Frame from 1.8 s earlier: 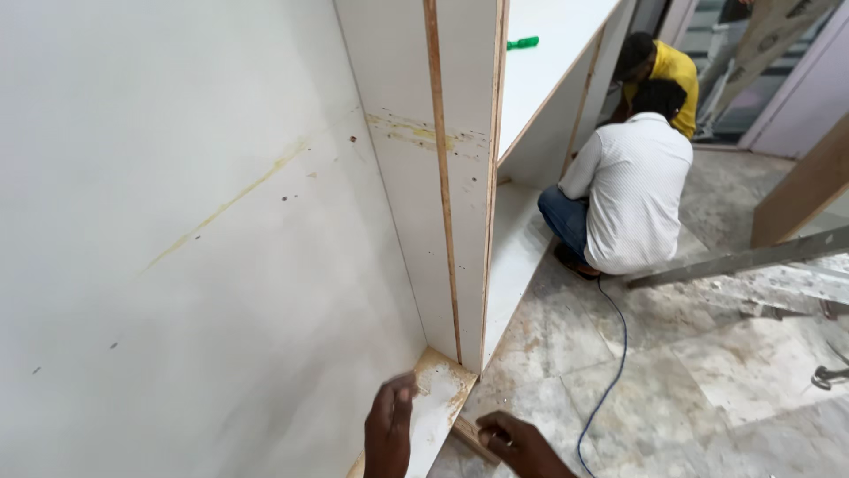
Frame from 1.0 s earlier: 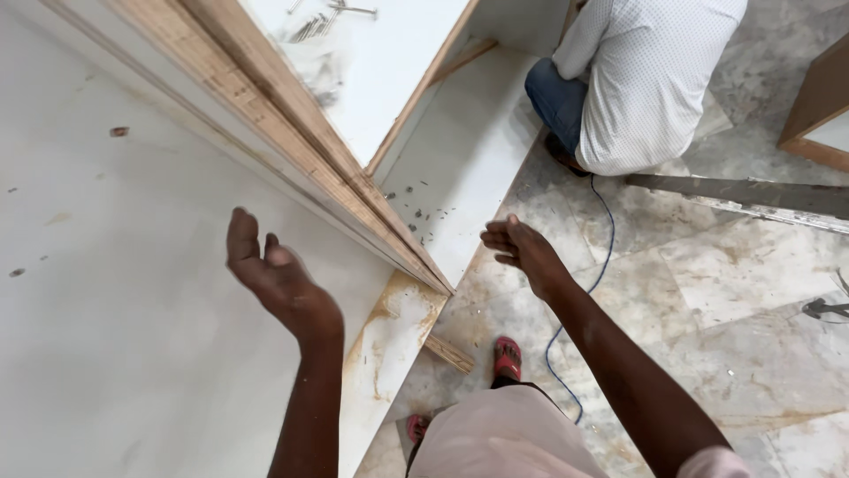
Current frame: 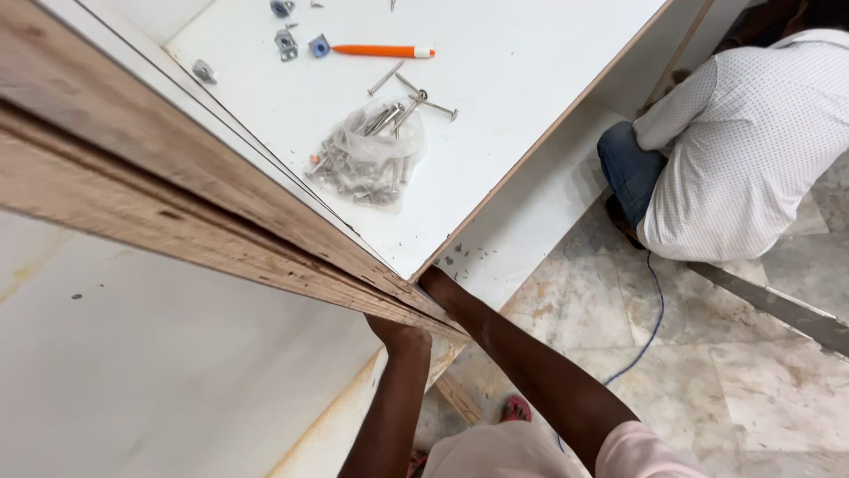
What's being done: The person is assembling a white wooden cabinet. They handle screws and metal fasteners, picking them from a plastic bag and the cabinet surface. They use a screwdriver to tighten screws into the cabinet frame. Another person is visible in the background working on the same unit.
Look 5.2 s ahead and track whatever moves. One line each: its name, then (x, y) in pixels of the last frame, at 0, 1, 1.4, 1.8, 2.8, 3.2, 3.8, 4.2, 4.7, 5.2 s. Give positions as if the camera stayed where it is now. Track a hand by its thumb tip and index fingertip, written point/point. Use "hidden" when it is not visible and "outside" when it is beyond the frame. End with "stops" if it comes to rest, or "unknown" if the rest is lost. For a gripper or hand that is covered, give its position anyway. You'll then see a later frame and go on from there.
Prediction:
clear plastic bag of screws: (369, 154) (369, 154) (369, 154) (369, 154) (369, 154) (369, 154) (369, 154) (369, 154) (385, 128) (386, 139)
long silver screw: (438, 108) (438, 108) (438, 108) (438, 108) (439, 93) (435, 90) (455, 100) (460, 80) (411, 107) (410, 104)
left hand: (370, 292)/(374, 280) (415, 334)/(421, 308) (434, 313)/(434, 293) (436, 315)/(428, 298) (433, 317)/(428, 299) (426, 325)/(418, 312) (446, 311)/(446, 299) (501, 153)/(477, 120) (484, 138)/(449, 130) (484, 147)/(446, 148)
right hand: (416, 261)/(409, 266) (423, 328)/(441, 303) (428, 318)/(444, 296) (424, 328)/(442, 299) (436, 112)/(438, 83) (454, 88)/(462, 86) (475, 98)/(468, 86) (471, 77)/(468, 68) (421, 116)/(430, 100) (440, 90)/(431, 85)

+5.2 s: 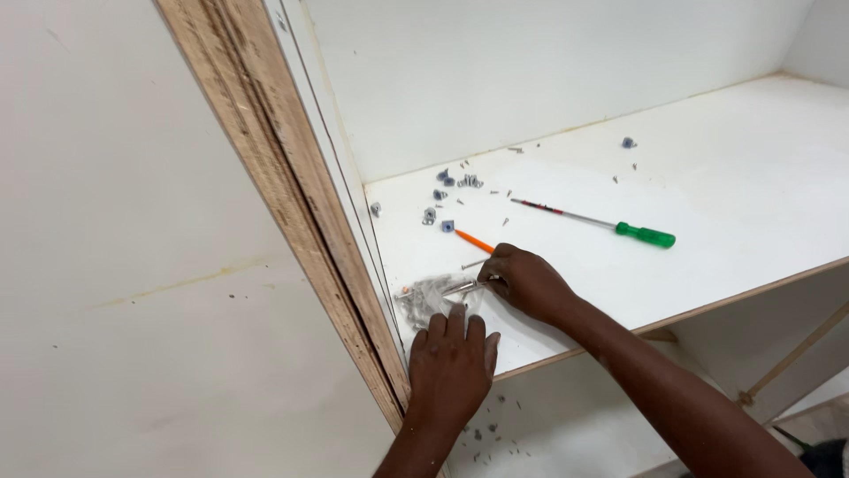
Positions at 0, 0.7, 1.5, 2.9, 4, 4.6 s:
long silver screw: (464, 285) (506, 299) (489, 327) (494, 278) (508, 318) (513, 330)
left hand: (495, 336)/(472, 324) (488, 328)/(475, 295) (472, 332)/(474, 306) (503, 339)/(484, 333) (487, 329)/(482, 322) (492, 337)/(484, 331)
right hand: (490, 286)/(486, 280) (513, 310)/(514, 261) (481, 331)/(487, 324) (505, 286)/(511, 278) (511, 325)/(511, 308) (527, 331)/(524, 316)

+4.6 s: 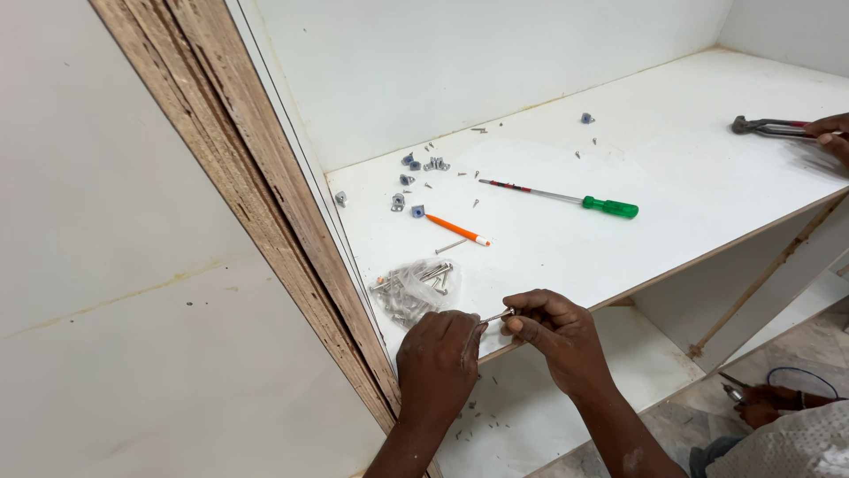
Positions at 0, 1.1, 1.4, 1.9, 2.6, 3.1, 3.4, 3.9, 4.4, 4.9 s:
right hand: (514, 319)/(509, 303) (518, 320)/(511, 302) (507, 324)/(503, 311) (506, 325)/(498, 309) (500, 323)/(494, 302) (499, 314)/(489, 310) (505, 325)/(494, 311) (501, 319)/(493, 306) (506, 318)/(489, 302) (507, 322)/(495, 310)

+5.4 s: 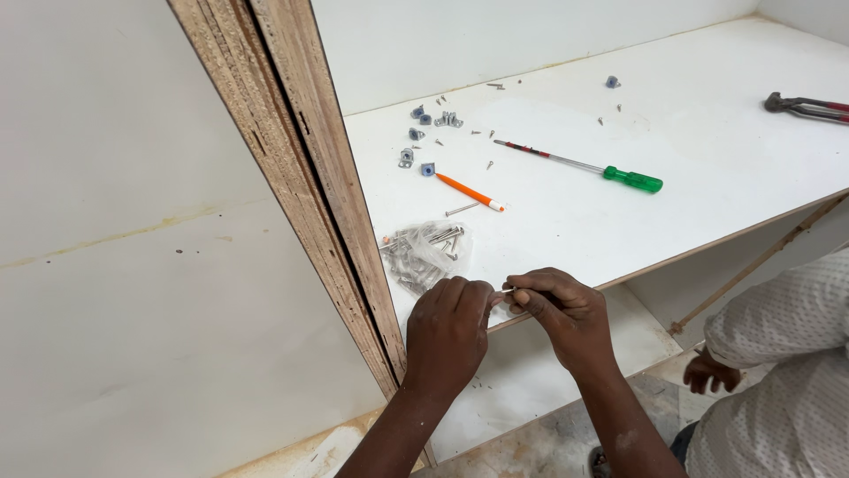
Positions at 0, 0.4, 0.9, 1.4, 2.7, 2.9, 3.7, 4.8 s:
left hand: (495, 300)/(484, 296) (497, 304)/(489, 301) (494, 305)/(497, 294) (493, 302)/(499, 292) (493, 300)/(502, 285) (493, 300)/(501, 287) stops
right hand: (519, 295)/(512, 282) (522, 296)/(516, 285) (539, 291)/(533, 280) (527, 304)/(526, 289) (525, 302)/(523, 290) stops

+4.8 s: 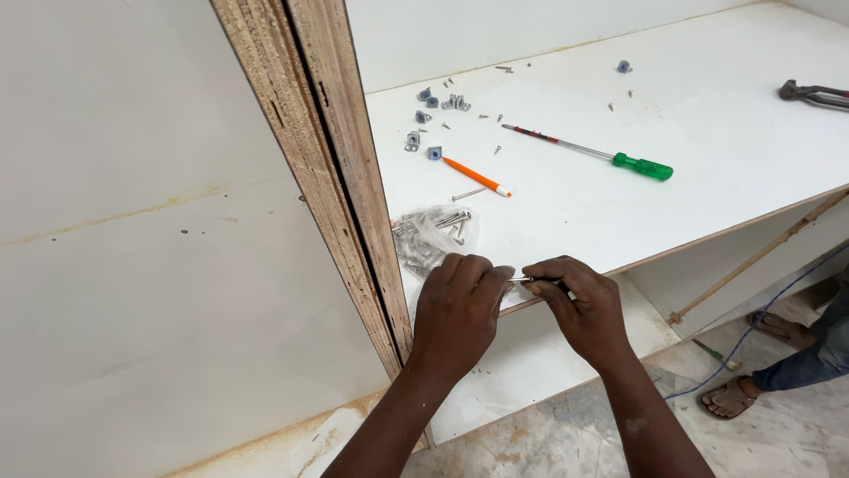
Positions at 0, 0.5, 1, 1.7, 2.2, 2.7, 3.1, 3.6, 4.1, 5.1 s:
clear plastic bag of screws: (435, 236) (435, 236) (435, 236) (435, 236) (446, 221) (429, 227) (432, 227) (434, 220) (441, 218) (444, 219)
long silver screw: (521, 280) (523, 281) (520, 281) (507, 278) (501, 206) (449, 217) hidden hidden hidden hidden
left hand: (507, 287)/(506, 276) (503, 294)/(508, 278) (492, 297)/(504, 284) (504, 282)/(499, 279) (462, 237)/(446, 224) (434, 248)/(424, 217) (433, 263)/(442, 222) (433, 229)/(420, 210) (436, 230)/(434, 216) (435, 242)/(431, 214)
right hand: (533, 282)/(529, 271) (531, 281)/(531, 271) (527, 284)/(532, 280) (523, 280)/(522, 274) (520, 215)/(523, 214) (462, 230)/(463, 216) (445, 213)/(428, 203) (451, 204)/(437, 199) (456, 212)/(448, 204) (441, 205)/(437, 200)

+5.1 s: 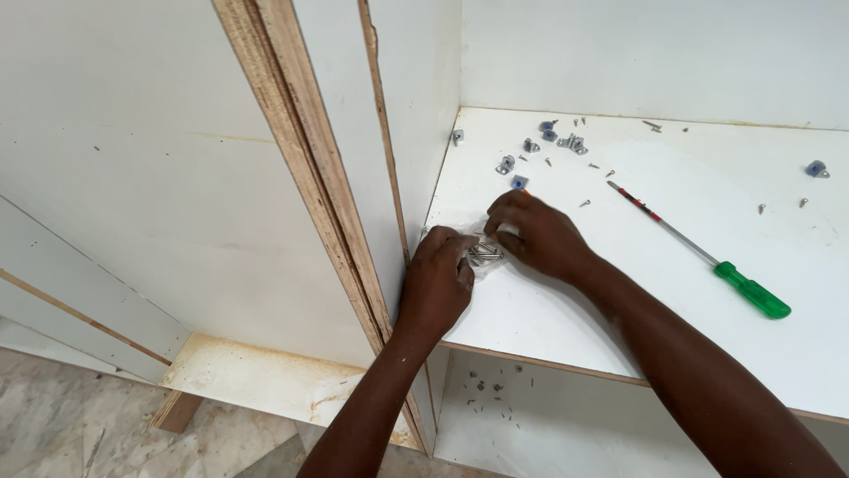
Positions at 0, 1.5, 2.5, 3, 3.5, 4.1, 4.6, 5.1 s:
left hand: (465, 266)/(473, 241) (482, 256)/(476, 244) (479, 255)/(470, 249) (478, 258)/(472, 250) (474, 257)/(473, 245) stops
right hand: (494, 237)/(492, 231) (488, 240)/(489, 243) (491, 253)/(481, 238) (490, 258)/(485, 247) (497, 249)/(491, 240) (497, 250)/(498, 247) (497, 253)/(491, 242) (496, 252)/(494, 239)

